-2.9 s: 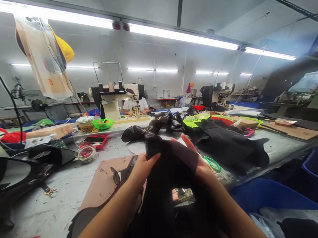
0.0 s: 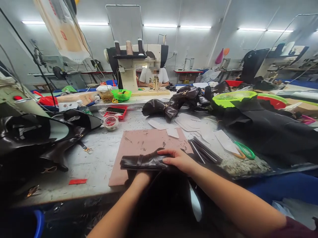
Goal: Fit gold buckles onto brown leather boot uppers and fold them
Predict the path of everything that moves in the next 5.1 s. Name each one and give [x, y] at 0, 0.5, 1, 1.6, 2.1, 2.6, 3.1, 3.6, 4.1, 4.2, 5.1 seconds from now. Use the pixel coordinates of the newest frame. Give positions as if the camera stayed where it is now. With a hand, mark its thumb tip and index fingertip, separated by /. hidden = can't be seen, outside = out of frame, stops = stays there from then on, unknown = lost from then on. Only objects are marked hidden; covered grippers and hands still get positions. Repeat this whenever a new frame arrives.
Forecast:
brown leather boot upper with gold buckle: [149, 167] [147, 173] [164, 159] [166, 165] [162, 159] [163, 160] [162, 155] [163, 155] [163, 156] [164, 158] [170, 165]
right hand: [162, 163]/[156, 155] [162, 164]/[155, 157] [188, 169]/[181, 157] [182, 185]/[184, 183] [179, 176]/[183, 181] [177, 169]/[182, 169] [175, 151]/[180, 155] [173, 150]/[180, 155] [173, 154]/[181, 160] [172, 156]/[180, 161] [176, 158]/[187, 158]

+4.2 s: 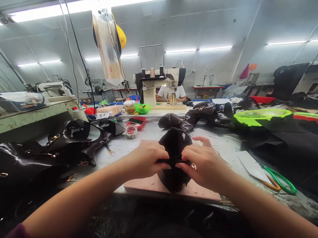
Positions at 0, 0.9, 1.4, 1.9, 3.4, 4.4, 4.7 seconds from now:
brown leather boot upper with gold buckle: [174, 161] [179, 168] [180, 173] [179, 180] [197, 174] [194, 171] [191, 177]
left hand: [167, 168]/[166, 167] [165, 166]/[170, 169] [170, 169]/[170, 170] [170, 173]/[179, 170] [190, 158]/[192, 160] [185, 140]/[184, 141] [182, 149]/[185, 149]
right hand: [181, 160]/[188, 166] [186, 163]/[196, 165] [187, 166]/[194, 166] [184, 167]/[193, 170] [205, 154]/[207, 158] [195, 158]/[192, 157] [193, 162]/[187, 166]

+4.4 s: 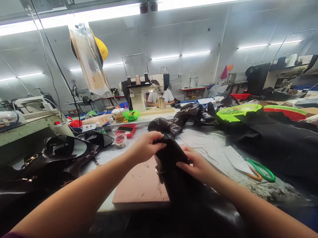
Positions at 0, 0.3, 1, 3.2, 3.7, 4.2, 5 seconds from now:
brown leather boot upper with gold buckle: [176, 178] [175, 185] [175, 195] hidden hidden [158, 190] [157, 191]
left hand: [166, 147]/[164, 148] [164, 156]/[167, 156] [167, 189]/[165, 196] unknown
right hand: [177, 164]/[175, 163] [175, 169]/[172, 173] [173, 175]/[175, 183] unknown

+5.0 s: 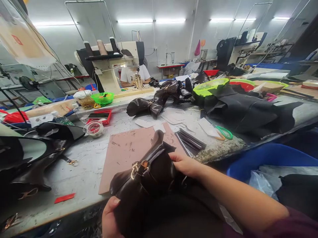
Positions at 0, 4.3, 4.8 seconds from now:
brown leather boot upper with gold buckle: [144, 177] [141, 149] [145, 144]
left hand: [123, 202]/[137, 190] [137, 172]/[135, 168] [128, 138]/[128, 137]
right hand: [162, 167]/[159, 167] [165, 166]/[162, 165] [155, 153]/[150, 147]

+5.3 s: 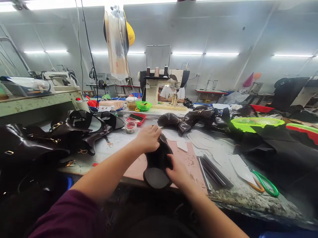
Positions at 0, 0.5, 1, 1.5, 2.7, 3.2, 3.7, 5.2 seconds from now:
brown leather boot upper with gold buckle: [159, 161] [153, 154] [154, 153] [152, 152] [158, 151] [157, 151] [162, 151] [165, 151]
left hand: [157, 143]/[160, 138] [140, 177]/[140, 179] [159, 179]/[165, 170] unknown
right hand: [168, 168]/[164, 158] [158, 178]/[158, 174] [161, 168]/[157, 162] [163, 178]/[157, 172] [167, 177]/[169, 177] [169, 173]/[170, 175] [172, 172]/[173, 171] unknown

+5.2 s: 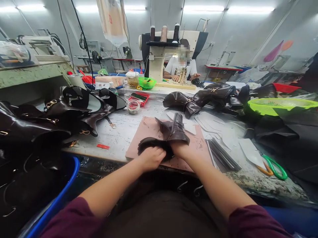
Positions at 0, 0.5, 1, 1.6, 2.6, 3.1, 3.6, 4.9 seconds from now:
brown leather boot upper with gold buckle: [171, 134] [171, 136] [171, 139] [155, 142] [156, 131] [160, 123] [158, 130] [160, 129]
left hand: [160, 158]/[162, 155] [164, 161]/[164, 149] [159, 164]/[160, 158] [165, 160]/[172, 165] [170, 154]/[168, 141] unknown

